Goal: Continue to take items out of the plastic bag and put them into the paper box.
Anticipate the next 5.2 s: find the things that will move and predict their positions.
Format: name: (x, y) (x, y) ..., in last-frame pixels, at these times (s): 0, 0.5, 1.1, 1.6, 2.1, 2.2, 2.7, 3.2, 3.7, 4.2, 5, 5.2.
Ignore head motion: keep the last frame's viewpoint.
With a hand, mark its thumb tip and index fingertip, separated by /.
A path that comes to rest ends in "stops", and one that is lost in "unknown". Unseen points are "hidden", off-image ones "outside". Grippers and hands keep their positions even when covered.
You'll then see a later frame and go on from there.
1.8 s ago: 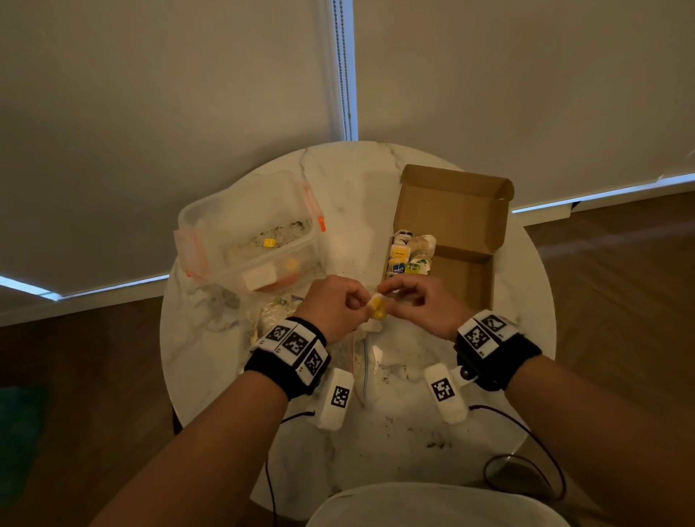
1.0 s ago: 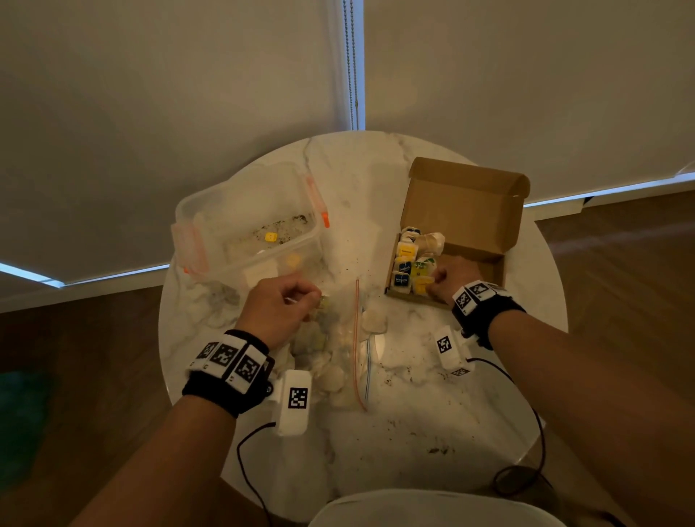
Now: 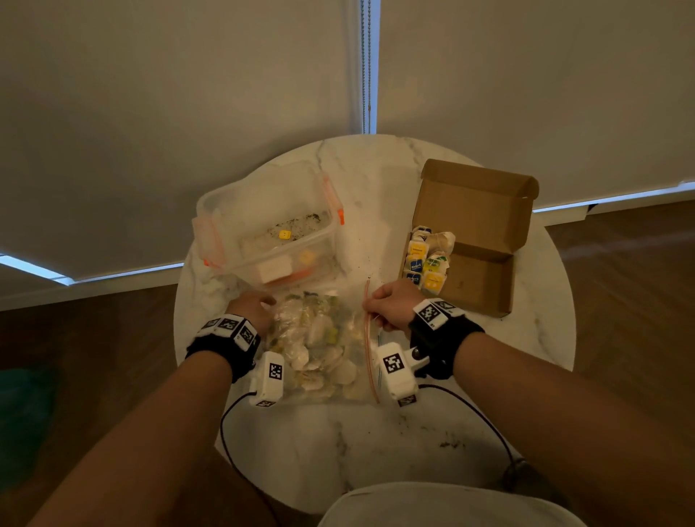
clear zip plastic bag: (319, 346) (320, 352) (325, 358) (341, 340) (343, 328) (340, 326) (339, 324) (345, 320) (345, 321) (327, 321) (316, 329) (315, 330)
plain white tea bag: (395, 308) (395, 308) (395, 308) (395, 308) (385, 299) (388, 300) (403, 305) (456, 268) (432, 281) stops
left hand: (267, 311)/(273, 299) (257, 309)/(259, 314) (248, 303)/(251, 306) (337, 317)/(345, 297) (320, 338)/(328, 340) (313, 337)/(323, 339) (326, 332)/(334, 331) (341, 321)/(346, 323) (341, 320)/(346, 321) (328, 342)/(339, 344) (321, 348)/(332, 348) (322, 348)/(333, 349)
right hand: (364, 306)/(368, 314) (373, 306)/(378, 310) (387, 326)/(392, 329) (366, 349)/(351, 342) (397, 301)/(382, 290) (385, 304)/(370, 291) (407, 309)/(404, 308) (452, 275)/(446, 268) (431, 280)/(429, 277) (361, 349)/(345, 330) (354, 337)/(344, 318) (360, 351)/(350, 326)

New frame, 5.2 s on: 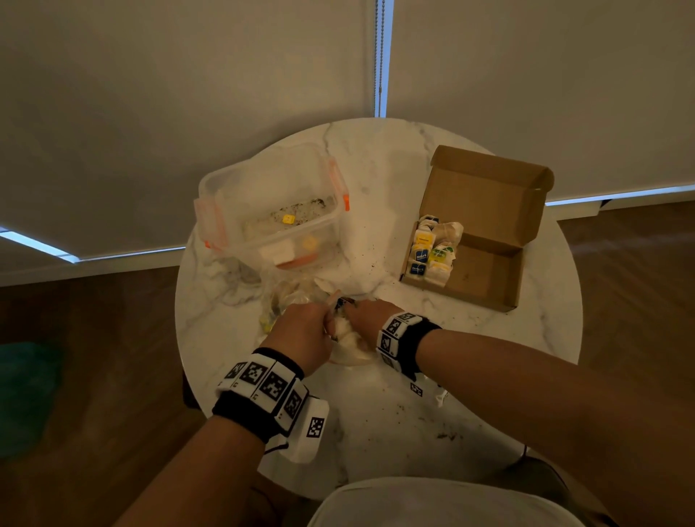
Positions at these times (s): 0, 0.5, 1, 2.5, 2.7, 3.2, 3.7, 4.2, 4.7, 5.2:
clear zip plastic bag: (315, 317) (317, 321) (322, 324) (288, 324) stops
bunch of tea bags: (345, 326) (353, 322) (399, 288) (371, 309) (374, 308) (369, 311) (368, 303) (356, 297) (356, 305) (361, 301)
tea bag with yellow tag: hidden hidden hidden hidden hidden (415, 293) (414, 280) (435, 264) (426, 262) (412, 278)
left hand: (322, 335)/(333, 337) (322, 335)/(332, 336) (356, 332)/(351, 306) (371, 269)/(403, 279) (380, 276)/(411, 284) (374, 268)/(406, 281) (374, 261)/(389, 275) (368, 261)/(375, 267) (367, 286)/(378, 282) (370, 263)/(377, 284)
right hand: (361, 340)/(351, 314) (363, 337)/(353, 306) (390, 312)/(389, 283) (386, 317)/(379, 282) (389, 306)/(389, 291) (385, 304)/(385, 287) (393, 287)/(397, 251) (428, 277)/(433, 233) (423, 283)/(430, 234) (411, 287)/(404, 271)

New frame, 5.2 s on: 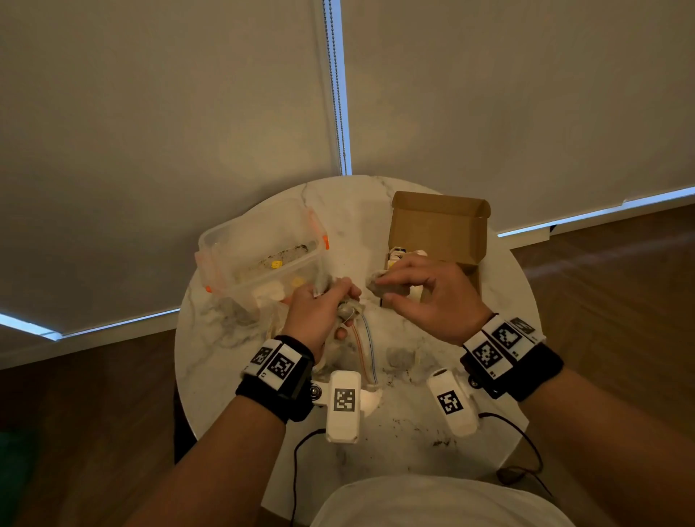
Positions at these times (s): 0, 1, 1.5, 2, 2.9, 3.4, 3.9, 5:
bunch of tea bags: (345, 311) (336, 253) (331, 246) (325, 248) (343, 271) (340, 267) (334, 262) (344, 275)
tea bag with yellow tag: (382, 285) (374, 255) (373, 254) (362, 255) (384, 283) (377, 281) (386, 263) (380, 271)
left hand: (349, 279)/(357, 296) (366, 252)/(367, 255) (360, 245)/(362, 247) (351, 246)/(353, 247) (367, 278)/(369, 278) (366, 270)/(368, 276) (356, 260)/(356, 238) (375, 277)/(372, 275)
right hand: (382, 292)/(375, 280) (381, 304)/(374, 305) (387, 323)/(380, 316) (390, 329)/(378, 316) (379, 257)/(377, 252) (385, 270)/(374, 264) (389, 255)/(393, 245) (362, 227)/(359, 222)

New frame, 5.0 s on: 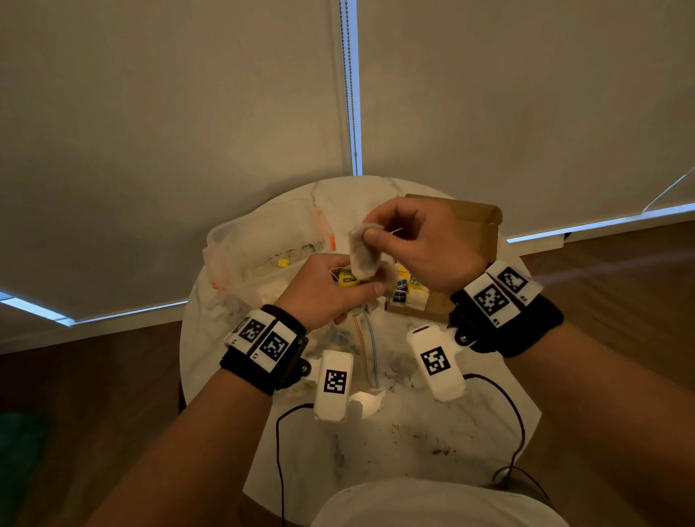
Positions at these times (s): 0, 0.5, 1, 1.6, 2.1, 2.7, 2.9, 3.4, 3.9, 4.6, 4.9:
bunch of tea bags: (347, 279) (339, 273) (322, 266) (312, 253) (327, 256) (337, 247) (335, 244) (336, 242) (335, 261) stops
tea bag with green-yellow tag: (364, 251) (417, 238) (437, 245) (411, 264) (385, 260) (379, 256) (377, 251) (379, 249) (378, 274) stops
tea bag with yellow tag: (384, 277) (369, 271) hidden hidden hidden hidden hidden hidden hidden hidden hidden
left hand: (379, 283)/(376, 281) (364, 275)/(364, 267) (330, 247)/(331, 255) (325, 250)/(323, 247) (342, 257)/(344, 247) (363, 243)/(363, 236) (363, 241)/(361, 235) (364, 241)/(361, 236) (363, 265)/(364, 258) (362, 266)/(364, 262) (371, 268)/(367, 262)
right hand: (367, 233)/(365, 228) (418, 226)/(423, 221) (442, 238)/(437, 231) (413, 279)/(405, 250) (387, 258)/(382, 258) (372, 288)/(368, 265) (370, 305)/(363, 303) (384, 323)/(372, 315) (389, 253)/(386, 251) (387, 275)/(383, 253) (388, 270)/(385, 265)

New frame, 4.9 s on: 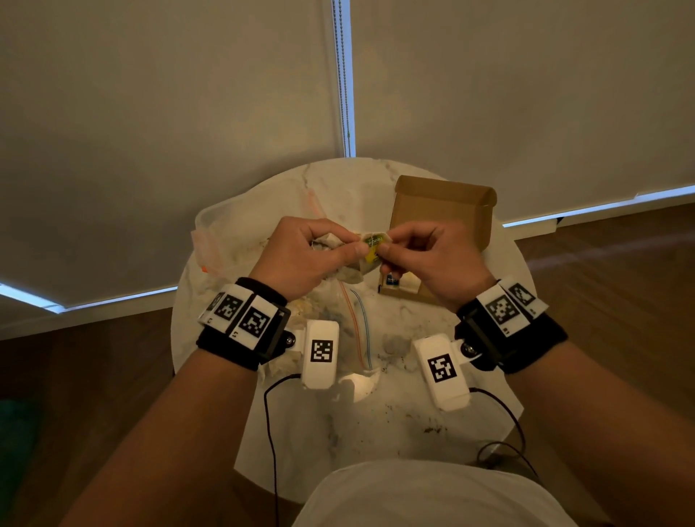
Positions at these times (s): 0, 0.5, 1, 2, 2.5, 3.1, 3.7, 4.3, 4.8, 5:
bunch of tea bags: (328, 243) (332, 253) (331, 256) (332, 252) (338, 246) (350, 237) (352, 241) (348, 241) (347, 238) (344, 245)
plain grayish tea bag: (396, 347) (396, 347) (402, 329) (371, 231) (392, 223) hidden hidden hidden hidden hidden
tea bag with green-yellow tag: (371, 251) (369, 256) (365, 257) (370, 257) (385, 243) (435, 256) (433, 252) (431, 244) stops
left hand: (363, 247)/(359, 241) (359, 255)/(355, 250) (355, 257)/(353, 253) (359, 258)/(358, 250) (363, 248)/(359, 243) (370, 240)/(367, 236) (372, 244)/(369, 241) (369, 244)/(365, 242) (375, 244)/(374, 237) (374, 250)/(372, 246)
right hand: (381, 250)/(378, 245) (407, 335)/(408, 333) (406, 328)/(409, 322) (381, 236)/(377, 233) (393, 243)/(392, 236) (440, 255)/(442, 253) (443, 258)/(442, 258) (442, 256)/(443, 262) (378, 229)/(372, 228) (373, 235)/(371, 235)

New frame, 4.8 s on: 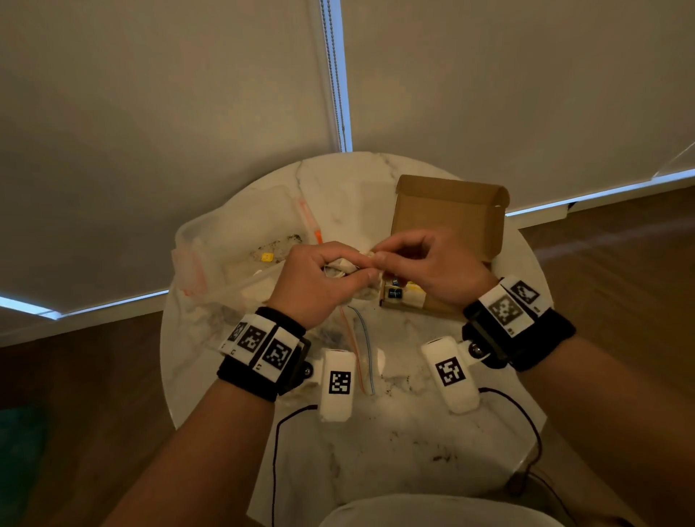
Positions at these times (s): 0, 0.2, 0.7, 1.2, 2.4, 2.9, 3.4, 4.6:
bunch of tea bags: (341, 267) (337, 277) (323, 279) (337, 294) (342, 260) (341, 260) (340, 260) (343, 298)
tea bag with yellow tag: hidden hidden (369, 278) (378, 321) (437, 274) (437, 271) (438, 270) hidden
left hand: (374, 273)/(372, 265) (372, 282)/(369, 278) (358, 282)/(354, 270) (370, 307)/(368, 293) (366, 263)/(367, 262) (365, 262)/(363, 263) (364, 261)/(362, 262) (355, 267)/(361, 281)
right hand: (376, 257)/(370, 255) (370, 266)/(368, 266) (382, 261)/(379, 264) (379, 316)/(378, 304) (439, 269)/(439, 268) (446, 262)/(444, 259) (447, 276)/(449, 275) (380, 290)/(367, 288)

